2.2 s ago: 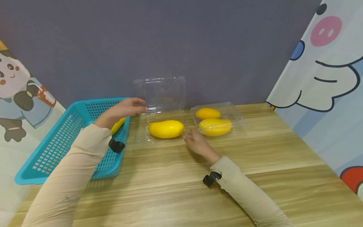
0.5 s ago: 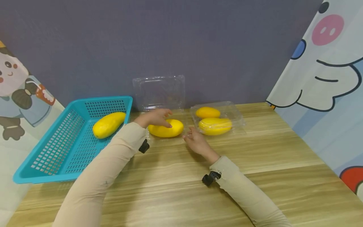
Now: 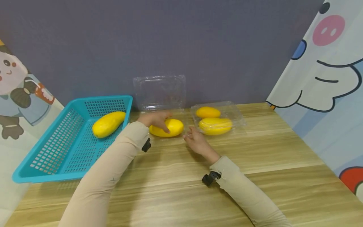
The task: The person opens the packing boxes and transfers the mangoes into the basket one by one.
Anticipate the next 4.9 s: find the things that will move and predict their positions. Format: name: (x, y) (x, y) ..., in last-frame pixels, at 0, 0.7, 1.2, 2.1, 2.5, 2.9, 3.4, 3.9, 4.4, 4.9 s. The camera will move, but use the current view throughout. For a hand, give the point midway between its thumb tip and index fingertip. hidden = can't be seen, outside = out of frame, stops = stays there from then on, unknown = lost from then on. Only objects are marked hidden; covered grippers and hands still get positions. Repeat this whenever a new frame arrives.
large yellow mango: (167, 128) (167, 128) (167, 128) (168, 127) (166, 123) (163, 121) (158, 114) (151, 107) (140, 107) (125, 109)
left hand: (172, 124) (172, 127) (172, 127) (173, 125) (171, 121) (170, 118) (164, 111) (156, 104) (144, 103) (130, 102)

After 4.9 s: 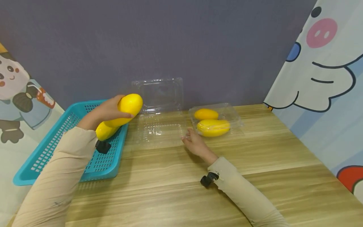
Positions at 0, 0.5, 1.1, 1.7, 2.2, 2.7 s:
large yellow mango: (124, 111) (114, 114) (101, 117) (91, 119) (83, 123) hidden
left hand: (129, 105) (120, 108) (105, 112) (94, 112) (86, 116) unknown

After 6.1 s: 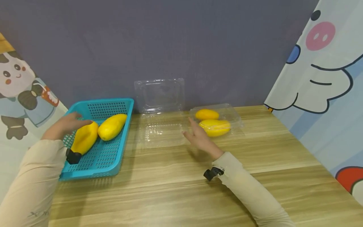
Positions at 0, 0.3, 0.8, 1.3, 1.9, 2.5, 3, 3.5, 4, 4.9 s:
left hand: (84, 118) (97, 111) (119, 107) (146, 102) (181, 110) (201, 121) (209, 125) (209, 129) (208, 126) (208, 133)
right hand: (188, 124) (198, 117) (225, 114) (242, 113) (244, 120) stops

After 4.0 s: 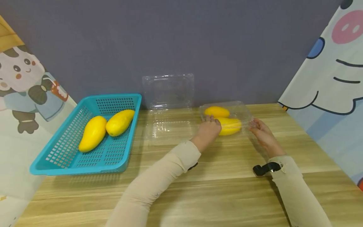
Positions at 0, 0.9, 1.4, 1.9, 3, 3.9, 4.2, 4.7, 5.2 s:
left hand: (218, 125) (217, 132) (221, 129) (221, 129) (224, 130) (244, 124) (245, 123) (246, 124) (236, 126)

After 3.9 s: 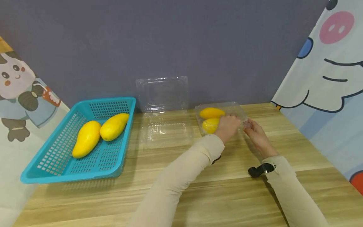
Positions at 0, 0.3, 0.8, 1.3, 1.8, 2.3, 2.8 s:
clear plastic clamshell box: (221, 119) (221, 119) (221, 118) (221, 118) (221, 116) (221, 112) (219, 106)
left hand: (239, 124) (239, 123) (241, 124) (231, 127) (218, 117) (210, 89) (201, 76)

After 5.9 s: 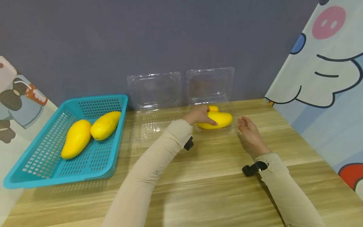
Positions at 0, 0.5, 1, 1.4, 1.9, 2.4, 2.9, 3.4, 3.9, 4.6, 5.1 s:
large yellow mango: (215, 120) (214, 116) (207, 111) (197, 109) (181, 105) (167, 109) (152, 114) (135, 116) (118, 119) (94, 132) (89, 141)
left hand: (215, 117) (213, 113) (205, 109) (194, 108) (178, 105) (163, 110) (148, 115) (129, 116) (112, 118) (85, 132) (79, 143)

